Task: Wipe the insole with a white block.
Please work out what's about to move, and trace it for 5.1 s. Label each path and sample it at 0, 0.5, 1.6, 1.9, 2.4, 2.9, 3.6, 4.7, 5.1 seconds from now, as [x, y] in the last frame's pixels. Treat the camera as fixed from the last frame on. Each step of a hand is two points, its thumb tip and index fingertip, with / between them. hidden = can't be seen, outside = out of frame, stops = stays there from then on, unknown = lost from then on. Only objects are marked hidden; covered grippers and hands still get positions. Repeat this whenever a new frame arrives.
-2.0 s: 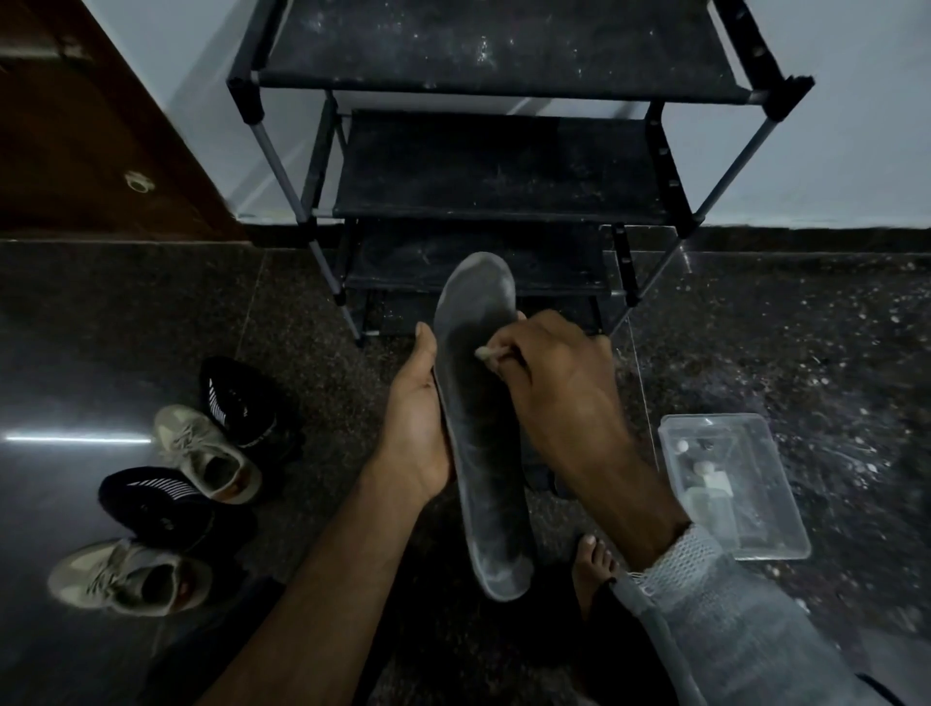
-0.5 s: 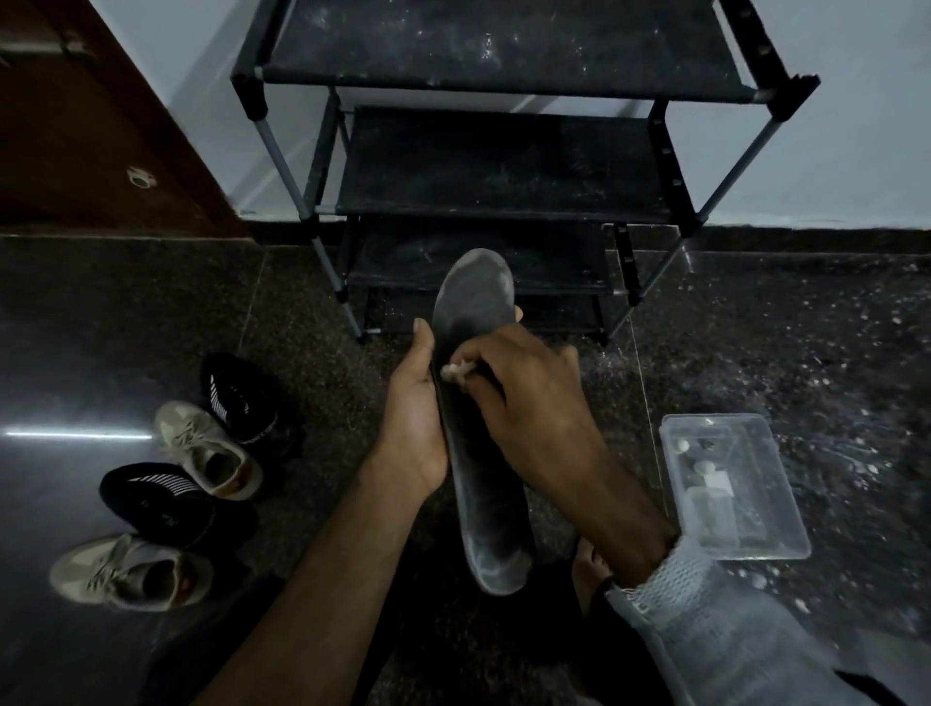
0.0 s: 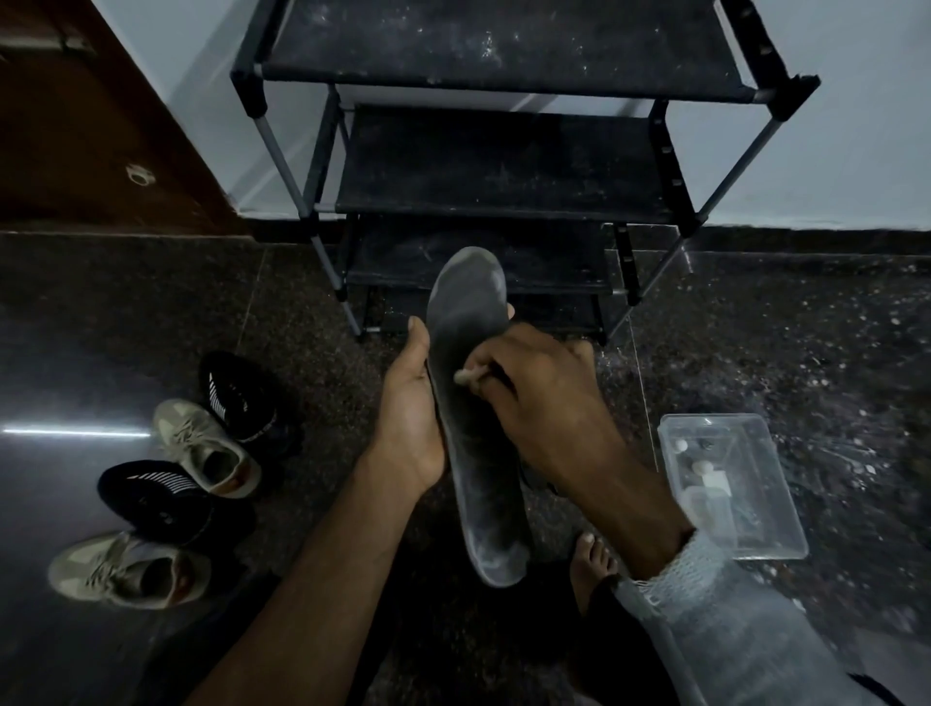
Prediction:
grey insole: [476, 408] [452, 386] [477, 372] [468, 371] [464, 369] [465, 368] [463, 362] [450, 356] [455, 335]
small white block: [467, 377] [490, 392] [484, 356] [454, 404] [452, 423] [468, 406] [481, 364] [498, 393] [482, 385]
left hand: [414, 321]/[498, 324] [380, 314]/[459, 303] [421, 319]/[495, 324] [416, 315]/[504, 330] [409, 316]/[495, 329] [412, 317]/[501, 324] [414, 318]/[499, 324] [392, 310]/[473, 308] [403, 311]/[493, 313]
right hand: [468, 368]/[463, 367] [486, 395]/[485, 394] [486, 355]/[487, 356] [453, 405]/[448, 400] [443, 419]/[446, 418] [466, 407]/[463, 402] [480, 362]/[481, 362] [488, 395]/[492, 392] [477, 384]/[477, 386]

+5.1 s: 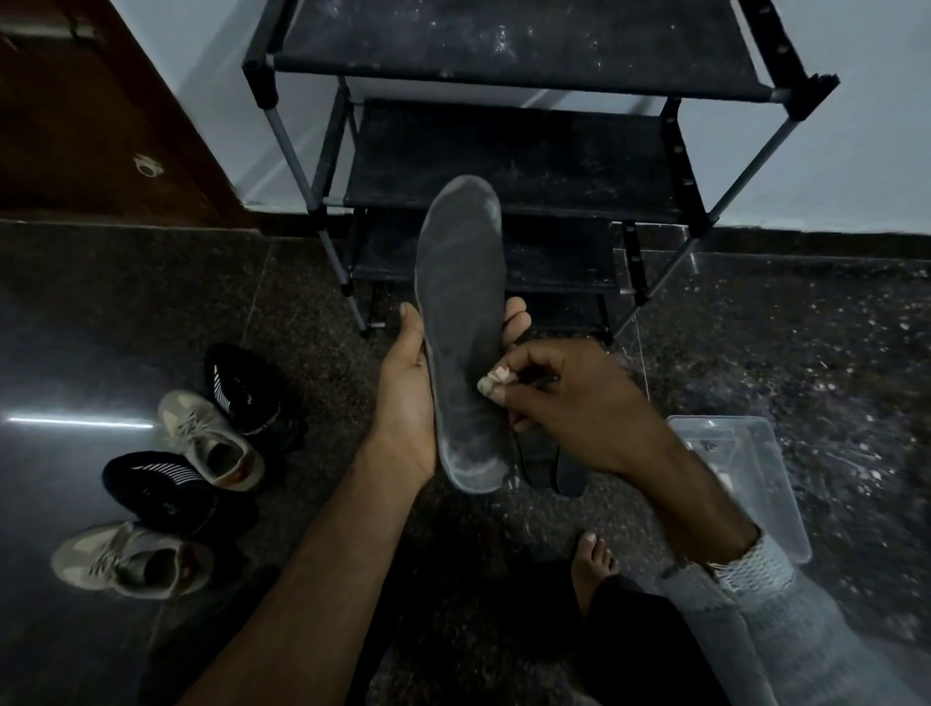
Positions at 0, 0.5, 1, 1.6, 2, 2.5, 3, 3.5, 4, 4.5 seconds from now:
grey insole: [464, 332] [457, 327] [460, 331] [456, 327] [454, 325] [446, 319] [464, 284] [455, 281] [460, 286] [462, 289]
small white block: [492, 383] [470, 394] [456, 420] [474, 414] [478, 419] [480, 417] [488, 365] [465, 414] [452, 398] [453, 408]
left hand: [413, 307]/[503, 310] [411, 309]/[499, 314] [413, 308]/[494, 318] [409, 310]/[492, 311] [408, 308]/[486, 312] [400, 303]/[479, 303] [417, 304]/[508, 308] [414, 307]/[500, 310] [422, 304]/[511, 316] [424, 306]/[511, 314]
right hand: [487, 382]/[486, 384] [475, 389]/[462, 386] [457, 413]/[444, 413] [477, 407]/[464, 407] [478, 414]/[468, 415] [475, 413]/[472, 413] [483, 361]/[483, 362] [464, 410]/[458, 407] [457, 392]/[446, 389] [461, 398]/[445, 396]

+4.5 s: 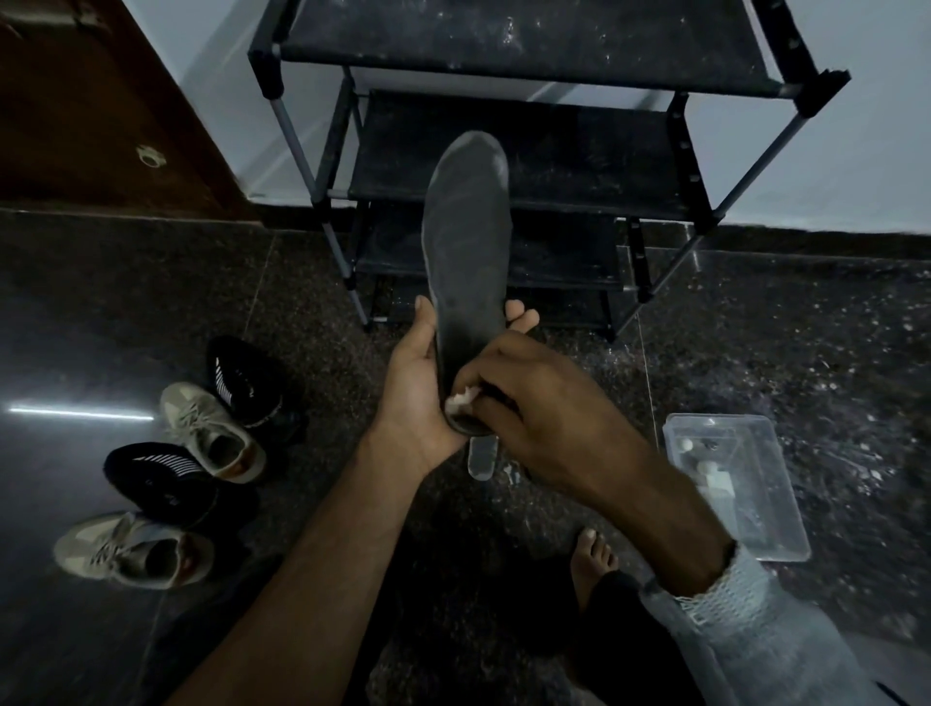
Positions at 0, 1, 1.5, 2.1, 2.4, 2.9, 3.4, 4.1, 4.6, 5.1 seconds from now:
grey insole: [468, 282] [445, 270] [446, 273] [454, 273] [441, 321] [469, 328] [479, 333] [501, 348] [480, 411] [495, 446]
small white block: [458, 402] [481, 391] [453, 413] [487, 375] [493, 419] [489, 357] [500, 353] [523, 327] [509, 364] [536, 312]
left hand: [430, 299]/[517, 308] [410, 295]/[495, 292] [409, 297]/[497, 300] [420, 300]/[498, 295] [389, 290]/[474, 287] [421, 300]/[514, 313] [426, 302]/[512, 312] [454, 313]/[527, 321] [408, 282]/[505, 297] [454, 303]/[522, 321]
right hand: [466, 392]/[450, 389] [480, 393]/[477, 387] [454, 412]/[449, 408] [482, 373]/[484, 373] [487, 422]/[486, 420] [490, 355]/[494, 352] [498, 351]/[501, 349] [519, 327]/[526, 327] [503, 370]/[504, 374] [535, 312]/[535, 311]

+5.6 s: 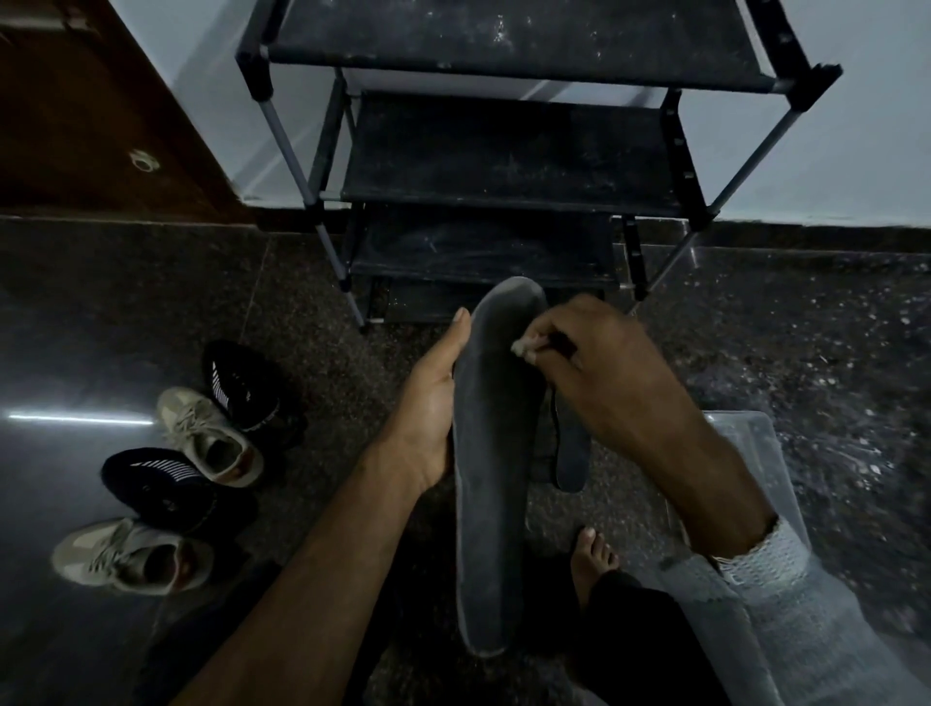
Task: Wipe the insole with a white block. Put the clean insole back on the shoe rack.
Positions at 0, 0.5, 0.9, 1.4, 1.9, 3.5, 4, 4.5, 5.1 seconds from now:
grey insole: [495, 459] [459, 413] [479, 365] [493, 334] [471, 361] hidden hidden [440, 413] [445, 408]
small white block: [524, 346] [497, 406] [510, 365] [521, 348] [492, 378] [492, 429] [495, 433] [506, 429] hidden
left hand: [473, 317]/[532, 330] [394, 291]/[465, 293] [429, 298]/[486, 306] [471, 355]/[485, 358] [450, 374]/[460, 381] unknown
right hand: [524, 345]/[523, 345] [497, 412]/[492, 411] [504, 370]/[503, 373] [517, 351]/[516, 352] [487, 377]/[490, 380] [495, 433]/[491, 433] [500, 436]/[495, 435] [508, 433]/[505, 431] [675, 429]/[675, 437]

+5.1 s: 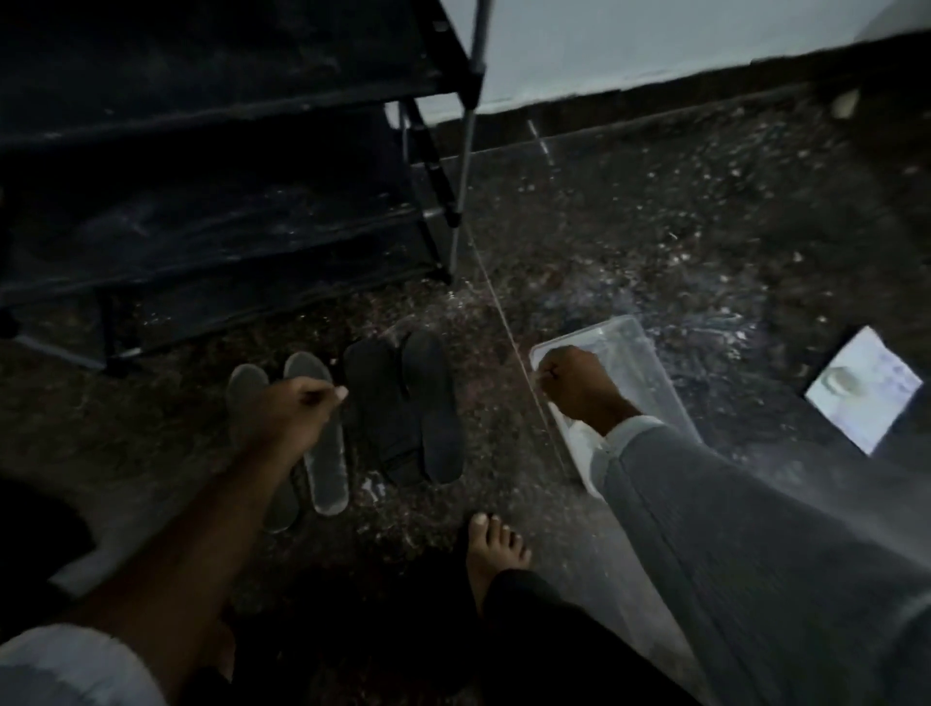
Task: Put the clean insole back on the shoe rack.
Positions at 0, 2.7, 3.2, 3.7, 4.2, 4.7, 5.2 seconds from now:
left hand: [345, 388]/[340, 396] [354, 438]/[353, 444] [383, 430]/[365, 447] [387, 437]/[371, 439] [373, 440]/[371, 441] [364, 441]/[362, 440] [370, 438]/[359, 429]

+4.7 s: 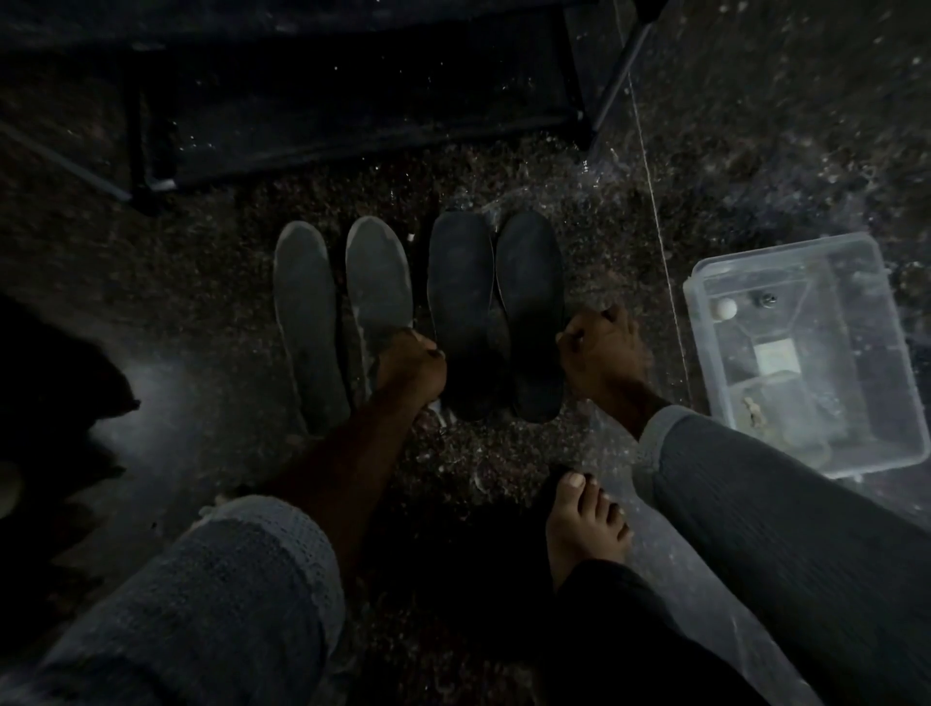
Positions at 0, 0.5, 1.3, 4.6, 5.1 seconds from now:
black insole: [464, 311] [461, 306] outside hidden hidden
black insole: [531, 313] [530, 303] outside hidden hidden
left hand: [432, 349]/[428, 348] [440, 348]/[427, 334] [264, 134]/[235, 98] unknown
right hand: [562, 334]/[574, 328] [563, 317]/[566, 326] [628, 28]/[612, 49] unknown

